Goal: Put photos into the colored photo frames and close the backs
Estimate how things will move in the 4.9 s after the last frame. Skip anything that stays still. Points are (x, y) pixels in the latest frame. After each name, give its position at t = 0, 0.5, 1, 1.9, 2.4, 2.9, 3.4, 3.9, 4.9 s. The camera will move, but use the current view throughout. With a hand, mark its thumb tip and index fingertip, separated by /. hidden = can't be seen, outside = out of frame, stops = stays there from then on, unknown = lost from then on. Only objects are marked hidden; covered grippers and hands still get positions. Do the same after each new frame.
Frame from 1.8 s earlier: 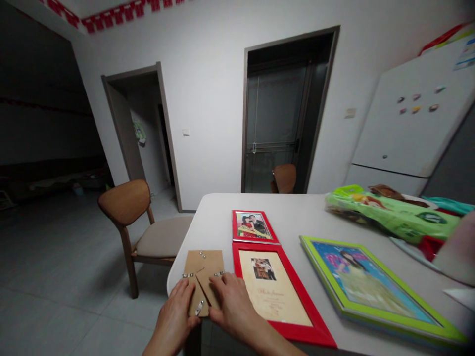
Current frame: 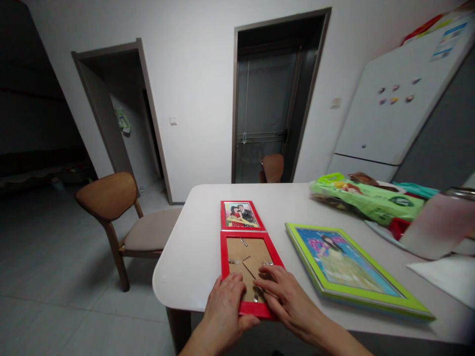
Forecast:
red photo frame: (255, 272) (253, 271) (250, 271) (249, 273) (253, 275) (269, 253) (341, 234) (352, 251) (343, 254)
red photo frame: (241, 215) (241, 215) (241, 215) (241, 215) (241, 215) (241, 215) (241, 215) (241, 215) (239, 236)
brown backing board with stand: (252, 267) (250, 266) (249, 268) (248, 271) (251, 273) (265, 250) hidden hidden hidden
purple wedding photo with cream printed back: hidden hidden hidden hidden hidden hidden (330, 231) (345, 249) (342, 252)
photo of couple in red dress and dark suit: (241, 215) (241, 215) (241, 215) (241, 215) (241, 215) (241, 215) (241, 215) (241, 215) (239, 234)
left hand: (257, 327)/(247, 288) (258, 325)/(247, 289) (256, 329)/(246, 294) (253, 332)/(244, 295) (257, 337)/(250, 289) (272, 287)/(265, 281) (332, 257)/(313, 239) (339, 275)/(321, 257) (252, 271)/(244, 248)
right hand: (267, 293)/(253, 284) (257, 292)/(243, 280) (233, 260)/(234, 268) (235, 251)/(233, 254) (243, 235)/(244, 241) (272, 270)/(254, 269) (369, 233)/(359, 222) (386, 243)/(379, 237) (273, 261)/(273, 246)

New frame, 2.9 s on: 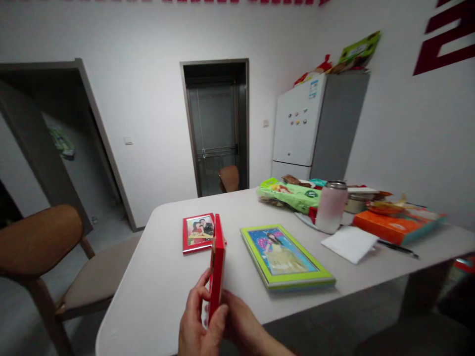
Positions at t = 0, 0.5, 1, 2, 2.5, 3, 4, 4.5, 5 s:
red photo frame: (217, 269) (265, 234) (281, 246) (281, 250) stops
red photo frame: (199, 231) (199, 231) (199, 231) (202, 254) (202, 271) (196, 278) (213, 289) (210, 291) (211, 293)
brown backing board with stand: hidden hidden hidden hidden hidden (206, 276) (205, 289) (202, 288) (197, 289)
purple wedding photo with cream printed back: hidden (264, 233) (280, 244) (281, 249) stops
photo of couple in red dress and dark suit: (200, 230) (200, 230) (200, 230) (202, 252) (205, 264) hidden hidden hidden hidden
left hand: (218, 305)/(214, 300) (262, 258)/(251, 244) (276, 270)/(265, 257) (212, 290)/(204, 267) (224, 304)/(217, 287) (187, 309)/(174, 289) (205, 354)/(202, 324) (200, 354)/(198, 308) (199, 355)/(198, 317)
right hand: (223, 284)/(210, 288) (287, 229)/(282, 221) (300, 233)/(297, 230) (230, 273)/(230, 257) (239, 268)/(238, 251) (203, 310)/(202, 293) (223, 273)/(221, 279) unknown

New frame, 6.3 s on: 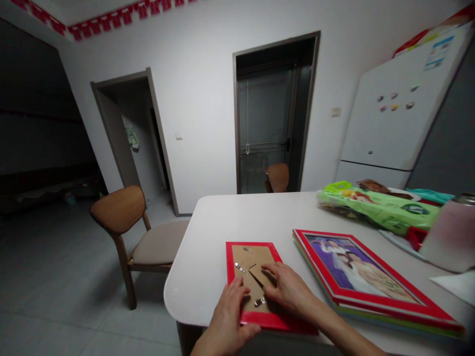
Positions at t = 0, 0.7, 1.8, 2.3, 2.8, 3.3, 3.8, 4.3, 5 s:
brown backing board with stand: (258, 277) (205, 282) stops
photo of couple in red dress and dark suit: hidden (261, 280) (236, 256) (228, 282) (229, 282) (233, 258) (269, 274) (264, 281) (262, 285)
left hand: (256, 329)/(249, 292) (192, 281)/(190, 271) (237, 277)/(236, 257) (208, 301)/(206, 282) (213, 303)/(211, 282) (231, 292)/(236, 266) (246, 285)/(237, 266) (256, 321)/(250, 289) (188, 328)/(189, 293)
right hand: (270, 285)/(262, 271) (280, 274)/(278, 265) (286, 269)/(284, 249) (286, 275)/(282, 264) (252, 277)/(249, 265) (242, 258)/(236, 251) (282, 265)/(282, 247) (275, 265)/(267, 255) (209, 311)/(211, 288)

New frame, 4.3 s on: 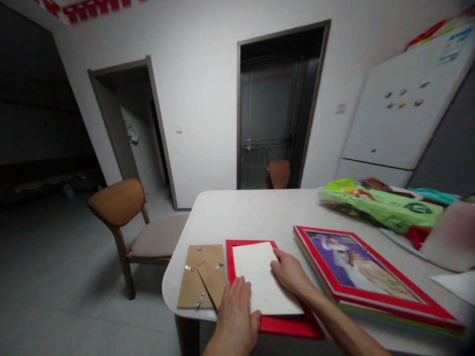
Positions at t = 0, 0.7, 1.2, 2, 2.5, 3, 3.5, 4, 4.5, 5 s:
red photo frame: (266, 285) (266, 285) (266, 285) (258, 278) (261, 281) (259, 279) (258, 279) (257, 282) (259, 290) (257, 285)
brown backing board with stand: (202, 276) (201, 278) (239, 280) (257, 276) (258, 279) (255, 274) (253, 275) (253, 277) (253, 289) (256, 285)
left hand: (254, 315)/(249, 284) (186, 322)/(188, 287) (236, 315)/(234, 287) (262, 331)/(252, 296) (261, 331)/(250, 291) (258, 329)/(249, 300) (258, 329)/(247, 290) (257, 338)/(248, 304) (255, 349)/(246, 302) (261, 337)/(266, 301)
right hand: (275, 261)/(267, 251) (208, 305)/(209, 282) (264, 302)/(252, 281) (271, 276)/(265, 264) (271, 276)/(270, 272) (265, 311)/(253, 304) (265, 320)/(252, 302) (239, 274)/(233, 278) (245, 250)/(246, 253) (264, 246)/(260, 247)

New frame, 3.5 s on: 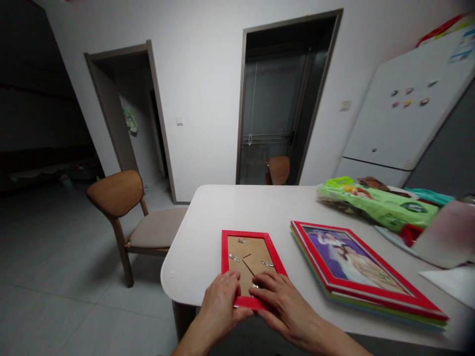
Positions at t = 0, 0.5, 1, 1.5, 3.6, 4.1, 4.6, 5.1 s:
red photo frame: (353, 260) (353, 260) (353, 260) (353, 260) (248, 234) (247, 216) stops
red photo frame: (255, 269) (254, 272) (256, 280) (253, 275) (247, 213) (249, 208) (249, 208) (245, 212)
brown backing board with stand: (253, 264) (253, 267) (253, 279) (252, 273) hidden hidden hidden hidden
lime green photo frame: (384, 311) (384, 311) (384, 311) (384, 311) (249, 237) stops
left hand: (253, 315)/(244, 279) (252, 323)/(245, 292) (250, 333)/(243, 290) (256, 323)/(262, 290) (227, 217)/(222, 218) (274, 202)/(246, 177) (225, 195)/(243, 221) (231, 227)/(237, 241)
right hand: (261, 307)/(248, 291) (237, 265)/(231, 268) (242, 242)/(243, 245) (262, 239)/(258, 239) (269, 216)/(267, 212) (269, 208)/(274, 174) (269, 195)/(265, 223) (251, 234)/(247, 224)

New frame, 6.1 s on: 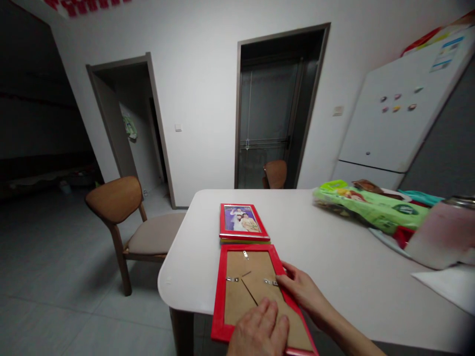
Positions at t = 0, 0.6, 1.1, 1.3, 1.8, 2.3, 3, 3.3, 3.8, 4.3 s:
brown backing board with stand: (255, 292) (254, 291) (254, 291) (254, 292) (248, 287) (250, 289) (251, 292) (251, 290) (223, 276) (197, 280)
left hand: (283, 335)/(288, 319) (286, 344)/(288, 319) (239, 307)/(229, 272) (235, 307)/(228, 271) (227, 301)/(221, 269) (226, 297)/(223, 270) (226, 297)/(221, 270) (228, 296)/(222, 269) (205, 267)/(208, 267) (182, 278)/(177, 264)
right hand: (275, 275)/(265, 260) (279, 284)/(268, 265) (273, 278)/(267, 271) (272, 274)/(268, 272) (249, 315)/(245, 318) (229, 272)/(229, 276) (245, 262)/(241, 254) (259, 297)/(251, 278) (241, 275)/(238, 262) (274, 278)/(273, 264)

